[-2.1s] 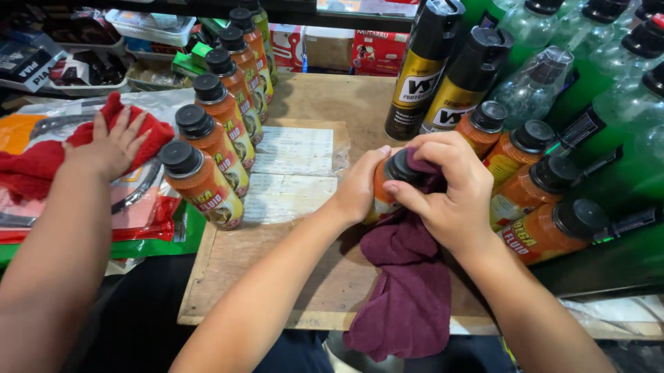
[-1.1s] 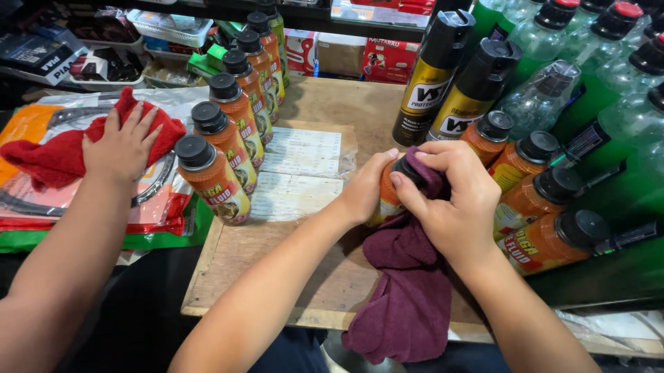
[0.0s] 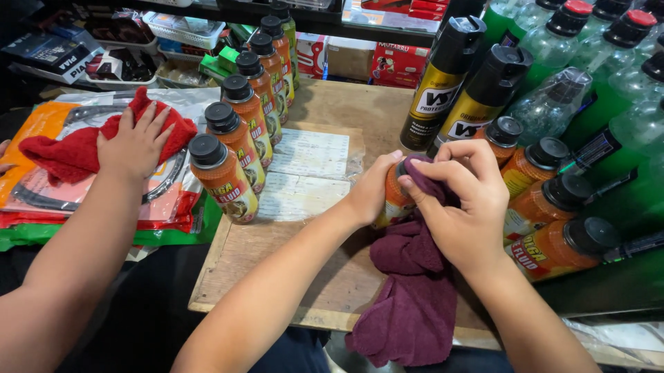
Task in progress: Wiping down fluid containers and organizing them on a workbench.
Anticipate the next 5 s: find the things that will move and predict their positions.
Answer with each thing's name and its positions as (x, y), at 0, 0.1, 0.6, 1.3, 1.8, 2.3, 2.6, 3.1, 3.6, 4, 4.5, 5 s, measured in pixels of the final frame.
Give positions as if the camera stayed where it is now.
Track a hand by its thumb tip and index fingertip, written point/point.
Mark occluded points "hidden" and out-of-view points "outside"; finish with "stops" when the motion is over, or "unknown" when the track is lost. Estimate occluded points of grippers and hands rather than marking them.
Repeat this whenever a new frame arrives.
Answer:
orange fluid bottle with black cap: (396, 192) (396, 190) (396, 191) (402, 189) (404, 190) (406, 189) (409, 189) (410, 189) (414, 187) (410, 182) (414, 182) (424, 183)
purple cloth: (413, 278) (413, 276) (405, 278) (400, 280) (400, 281) (402, 280) (402, 281) (404, 281) (404, 281) (401, 278) (401, 278) (419, 262)
left hand: (391, 153)/(409, 176) (391, 151)/(409, 176) (390, 162)/(408, 165) (397, 168)/(407, 152) (397, 166)/(409, 154) (399, 166)/(409, 154) (401, 168)/(410, 154) (396, 155)/(417, 164) (401, 163)/(415, 153) (402, 153)/(420, 157) (404, 152)/(423, 152) (415, 160)/(430, 148)
right hand: (405, 182)/(417, 164) (406, 183)/(417, 161) (398, 193)/(420, 157) (403, 185)/(430, 180) (411, 180)/(433, 183) (419, 173)/(436, 177) (429, 168)/(435, 176) (443, 162)/(442, 175) (444, 161)/(443, 173) (420, 173)/(427, 162) (421, 176)/(422, 158) (454, 159)/(445, 152)

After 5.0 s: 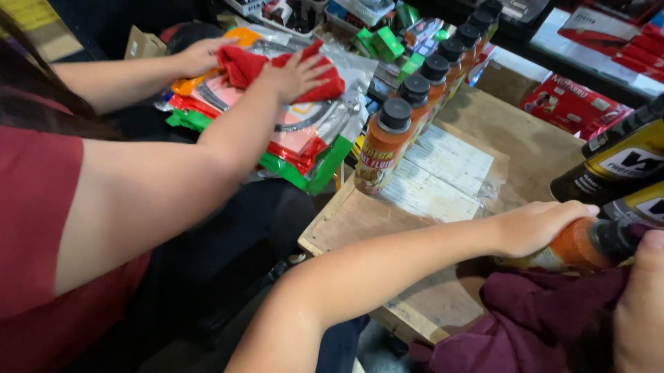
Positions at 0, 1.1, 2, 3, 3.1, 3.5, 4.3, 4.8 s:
orange fluid bottle with black cap: (571, 246) (561, 237) (560, 236) (555, 243) stops
purple cloth: (545, 324) (528, 325) (530, 322) (522, 326) stops
left hand: (576, 218)/(597, 214) (568, 213)/(588, 205) (569, 211)/(589, 205) (564, 217)/(583, 212) stops
right hand: (659, 240)/(642, 226) (590, 238)/(605, 222) (591, 237)/(622, 216) (599, 234)/(638, 241) (601, 234)/(638, 234) (599, 235)/(629, 221) stops

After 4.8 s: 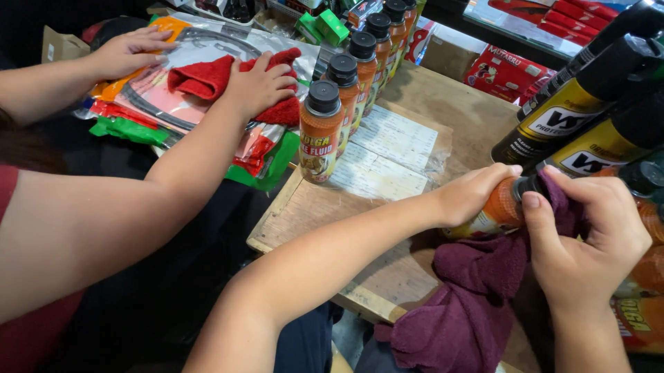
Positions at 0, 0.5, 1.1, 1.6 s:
purple cloth: (473, 293) (485, 298) (528, 303) (513, 297)
left hand: (503, 176)/(520, 174) (500, 183)/(515, 173) (513, 176)/(533, 196) (511, 172)/(531, 192)
right hand: (531, 195)/(553, 175) (536, 202)/(553, 193) (591, 194)/(575, 194) (586, 191)/(576, 194)

